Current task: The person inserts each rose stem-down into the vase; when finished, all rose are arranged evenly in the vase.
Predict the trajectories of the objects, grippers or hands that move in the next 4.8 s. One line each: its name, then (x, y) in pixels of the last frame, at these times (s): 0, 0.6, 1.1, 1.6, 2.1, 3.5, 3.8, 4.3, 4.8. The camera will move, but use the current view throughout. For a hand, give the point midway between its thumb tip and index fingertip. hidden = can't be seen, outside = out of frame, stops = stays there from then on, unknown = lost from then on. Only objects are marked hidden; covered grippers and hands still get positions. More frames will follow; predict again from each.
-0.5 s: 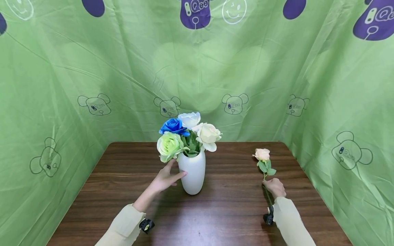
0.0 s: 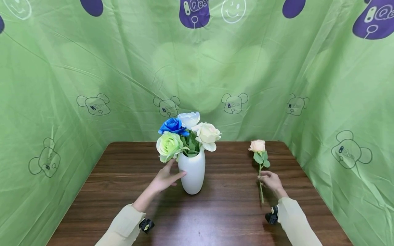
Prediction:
peach rose: (259, 149) (245, 127) (239, 116) (242, 108) (243, 96) (207, 109) (196, 114) (191, 121) (182, 135)
right hand: (260, 176) (249, 162) (246, 156) (240, 153) (232, 146) (197, 150) (195, 154) (200, 145) (192, 151)

